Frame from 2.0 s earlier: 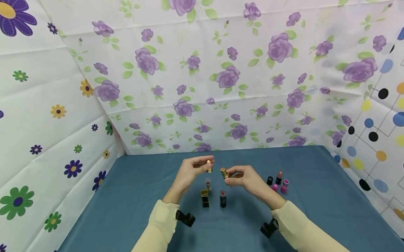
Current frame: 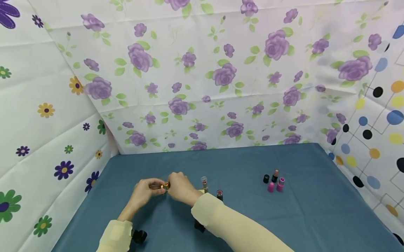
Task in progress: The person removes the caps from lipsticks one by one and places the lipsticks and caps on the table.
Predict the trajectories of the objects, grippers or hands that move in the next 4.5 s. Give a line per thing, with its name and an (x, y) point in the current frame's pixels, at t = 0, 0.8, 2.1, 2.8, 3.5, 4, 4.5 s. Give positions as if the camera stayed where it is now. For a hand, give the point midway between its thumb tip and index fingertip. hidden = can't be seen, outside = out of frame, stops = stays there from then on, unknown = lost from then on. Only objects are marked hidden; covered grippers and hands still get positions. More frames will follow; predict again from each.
gold lipstick cap: (162, 187) (166, 195) stops
gold lipstick: (168, 185) (171, 192) (173, 196) stops
left hand: (165, 186) (169, 193) (174, 178) (188, 163) (210, 176) (219, 186) (222, 191)
right hand: (167, 189) (170, 194) (174, 175) (203, 164) (219, 173) (222, 182) (223, 190)

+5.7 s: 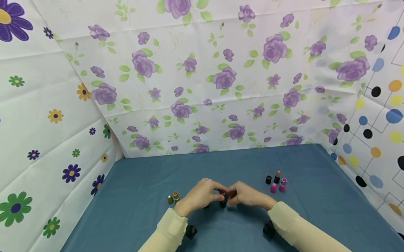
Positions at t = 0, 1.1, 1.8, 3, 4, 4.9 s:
red lipstick in round black tube: (223, 200) (224, 189) (223, 183) (225, 179) (223, 178) (228, 179)
clear lipstick cap with dark band: (223, 195) (223, 183) (222, 177) (224, 173) (222, 171) (219, 166)
left hand: (224, 193) (223, 172) (222, 166) (224, 162) (219, 160) (218, 157)
right hand: (222, 201) (220, 186) (218, 182) (219, 177) (219, 181) (223, 180)

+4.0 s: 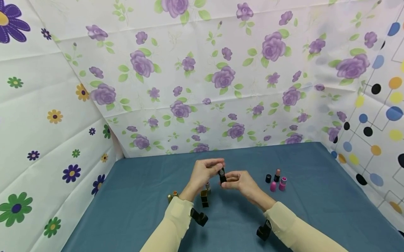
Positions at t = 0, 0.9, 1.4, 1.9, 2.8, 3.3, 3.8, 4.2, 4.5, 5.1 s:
red lipstick in round black tube: (222, 177) (228, 178) (237, 170) (257, 157) (284, 159) (292, 167) (295, 181) (293, 188) (291, 193) (290, 194)
clear lipstick cap with dark band: (221, 170) (218, 165) (220, 164) (240, 169) (269, 182) (276, 189) (276, 191) (275, 192) stops
left hand: (218, 160) (217, 156) (218, 155) (236, 159) (268, 173) (275, 179) (279, 185) (280, 188) (280, 190) (278, 191)
right hand: (218, 180) (223, 180) (232, 172) (252, 160) (276, 162) (285, 169) (289, 184) (288, 190) (287, 193) (284, 194)

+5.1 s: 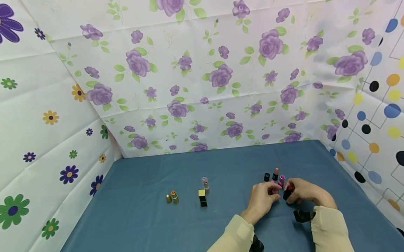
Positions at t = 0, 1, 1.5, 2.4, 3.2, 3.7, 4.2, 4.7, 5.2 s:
left hand: (276, 190) (264, 174) (251, 169) (229, 163) (209, 169) (209, 174) (209, 177) (208, 178) (209, 173)
right hand: (282, 193) (285, 173) (274, 165) (251, 157) (237, 164) (228, 168) stops

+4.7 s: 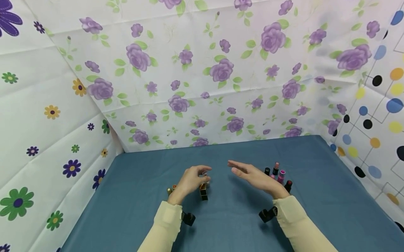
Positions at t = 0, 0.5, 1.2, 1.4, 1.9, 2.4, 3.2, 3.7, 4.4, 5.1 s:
silver lipstick: (206, 181) (210, 179) (219, 174) (219, 173) (220, 171) (221, 167) (223, 172) (232, 171) (242, 162) (240, 167)
transparent lipstick cap: (205, 175) (208, 173) (216, 168) (217, 168) (219, 165) (220, 162) (221, 166) (218, 162) (231, 167) (231, 172)
left hand: (209, 173) (209, 168) (216, 161) (217, 160) (219, 156) (220, 151) (220, 155) (216, 149) (233, 157) (232, 163)

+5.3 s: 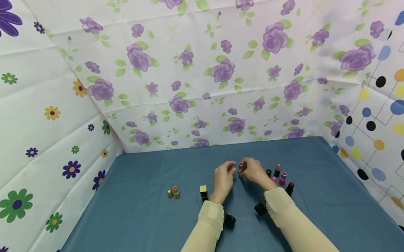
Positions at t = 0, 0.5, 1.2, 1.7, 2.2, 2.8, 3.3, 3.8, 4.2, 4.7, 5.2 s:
left hand: (233, 164) (234, 167) (234, 161) (230, 154) (205, 159) (205, 171) (205, 181) (205, 186) (206, 189) (205, 186) (208, 179)
right hand: (237, 170) (237, 171) (237, 168) (238, 160) (228, 162) (224, 167) (219, 172) (216, 176) (214, 180) (213, 181) (211, 184)

